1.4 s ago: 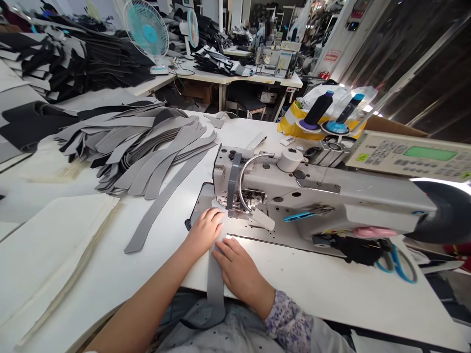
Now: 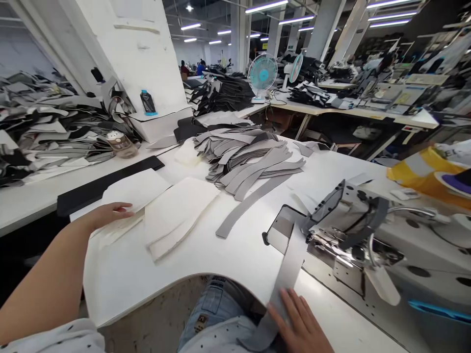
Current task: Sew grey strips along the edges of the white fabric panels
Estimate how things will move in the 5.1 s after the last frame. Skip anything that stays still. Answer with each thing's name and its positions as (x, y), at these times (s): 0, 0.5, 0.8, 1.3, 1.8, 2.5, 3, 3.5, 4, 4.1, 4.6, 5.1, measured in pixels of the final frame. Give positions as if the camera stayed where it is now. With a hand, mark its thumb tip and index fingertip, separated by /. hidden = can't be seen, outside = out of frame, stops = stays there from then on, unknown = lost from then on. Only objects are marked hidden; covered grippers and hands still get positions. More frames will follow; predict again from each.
grey fabric strip: (288, 277) (288, 276) (289, 274) (292, 297) (295, 299) (298, 302) (296, 305) (290, 302) (290, 300) (289, 299) (285, 296) (289, 308)
white fabric panel: (132, 194) (148, 203) (151, 201) (270, 238) (276, 288) (269, 280) (271, 275) (268, 269) (270, 265) (269, 263) (269, 237) (275, 227)
left hand: (132, 205)/(130, 207) (174, 224)/(175, 219) (174, 221)/(172, 225) (262, 280)/(281, 272) (295, 244)/(282, 237) (300, 239)/(293, 237) (301, 239)/(292, 234) unknown
right hand: (280, 325)/(269, 306) (277, 328)/(274, 325) (285, 336)/(273, 323) (295, 272)/(285, 257) (308, 296)/(297, 288) (294, 275)/(287, 270) (295, 274)/(285, 266) (291, 273)/(281, 262) unknown

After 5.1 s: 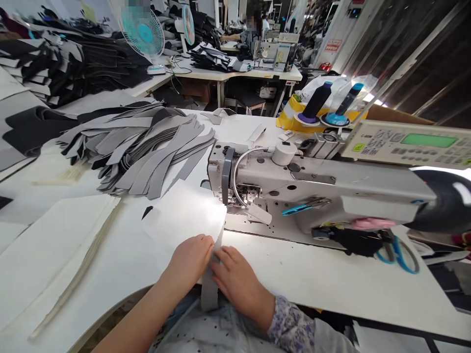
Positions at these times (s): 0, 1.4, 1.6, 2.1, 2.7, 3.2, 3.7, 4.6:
grey fabric strip: (210, 284) (217, 264) (214, 261) (215, 250) (217, 237) (215, 227) (221, 213) (226, 128)
white fabric panel: (185, 218) (191, 195) (192, 191) (194, 184) (193, 181) (195, 178) (194, 173) (200, 163)
grey fabric strip: (184, 172) (184, 172) (184, 172) (184, 172) (184, 172) (184, 172) (184, 172) (160, 192)
left hand: (207, 247)/(207, 256) (204, 228)/(209, 231) (206, 226)/(209, 230) (209, 227)/(213, 228) (217, 217)/(221, 217) (214, 216)/(219, 216) (217, 207)/(218, 210) (197, 189)/(197, 183)
right hand: (214, 271)/(210, 265) (216, 260)/(211, 249) (212, 260)/(208, 245) (215, 259)/(214, 247) (218, 243)/(213, 241) (223, 235)/(215, 233) (223, 230)/(216, 224) (223, 233)/(216, 224)

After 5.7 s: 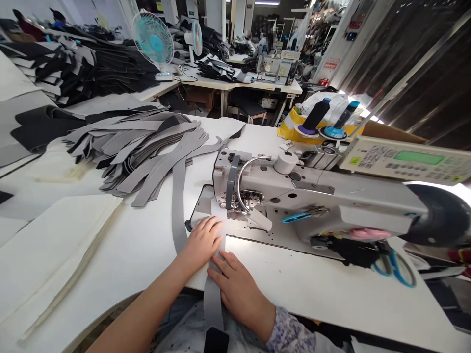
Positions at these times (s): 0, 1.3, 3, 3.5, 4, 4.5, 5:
grey fabric strip: (214, 275) (214, 269) hidden hidden (204, 256) (203, 258) (208, 289)
white fabric panel: hidden hidden outside outside outside (58, 227) (192, 247)
left hand: (219, 235)/(223, 222) (223, 226)/(226, 216) outside outside (26, 294)/(35, 291) (38, 252)/(41, 251) (207, 267)/(215, 260)
right hand: (219, 284)/(207, 268) (215, 295)/(204, 279) unknown

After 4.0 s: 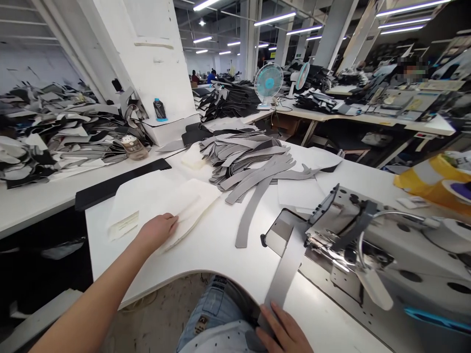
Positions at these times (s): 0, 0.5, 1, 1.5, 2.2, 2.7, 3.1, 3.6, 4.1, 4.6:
grey fabric strip: (286, 273) (291, 274) (279, 307) (310, 239) (286, 301) (283, 304) (280, 303) (278, 302) (276, 297) (280, 297)
white fabric panel: (158, 201) (204, 193) (272, 256) (265, 280) (262, 274) (263, 272) (261, 270) (262, 267) (266, 259) (274, 236)
left hand: (177, 223)/(176, 223) (197, 204)/(193, 203) (287, 285)/(290, 283) (297, 260)/(290, 246) (296, 241)/(291, 240) unknown
right hand: (267, 337)/(258, 328) (295, 316)/(280, 300) (291, 286)/(286, 283) (293, 299)/(284, 288) (296, 280)/(287, 267) (293, 277)/(286, 265) (293, 277)/(285, 266) (290, 275)/(285, 267) (293, 265)/(287, 258) (294, 272)/(291, 273)

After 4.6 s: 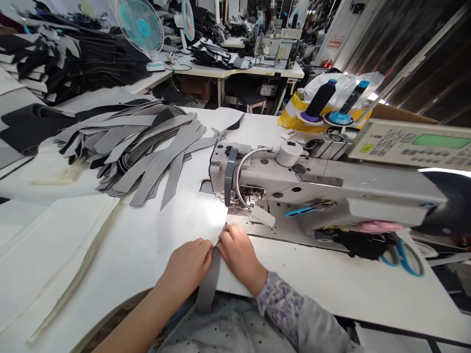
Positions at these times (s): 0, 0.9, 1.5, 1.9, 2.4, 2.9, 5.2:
grey fabric strip: (210, 277) (215, 282) (216, 271) (213, 263) (214, 247) (214, 242) hidden
white fabric panel: (191, 224) (193, 202) (194, 193) (194, 187) (195, 183) (196, 178) (211, 165)
left hand: (207, 250)/(207, 257) (211, 233)/(216, 234) (214, 226)/(214, 231) (218, 217)/(219, 220) (213, 218)/(214, 220) (218, 216)/(220, 218) (204, 191)/(206, 184)
right hand: (218, 244)/(217, 246) (214, 274)/(210, 258) (213, 267)/(212, 249) (212, 262)/(210, 244) (212, 264)/(213, 248) (212, 255)/(211, 239) (224, 233)/(216, 228)

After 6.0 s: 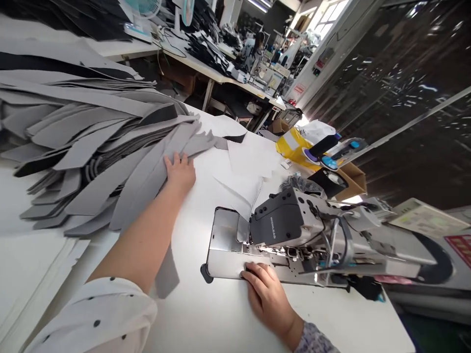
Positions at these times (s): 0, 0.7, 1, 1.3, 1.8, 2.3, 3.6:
white fabric panel: (239, 176) (246, 167) (249, 181) stops
grey fabric strip: (166, 265) (166, 265) (180, 199) (207, 298) (248, 345) (251, 346) (241, 337)
left hand: (191, 168)/(192, 161) (222, 179)/(224, 173) (183, 211)/(180, 198) (220, 284)/(225, 262) (249, 288)/(248, 269) (254, 277)/(255, 259) (251, 251)/(250, 245)
right hand: (255, 283)/(240, 272) (255, 285)/(241, 272) (255, 285)/(243, 275) (256, 287)/(248, 274) (256, 311)/(246, 304) (260, 305)/(248, 293) (257, 289)/(245, 267)

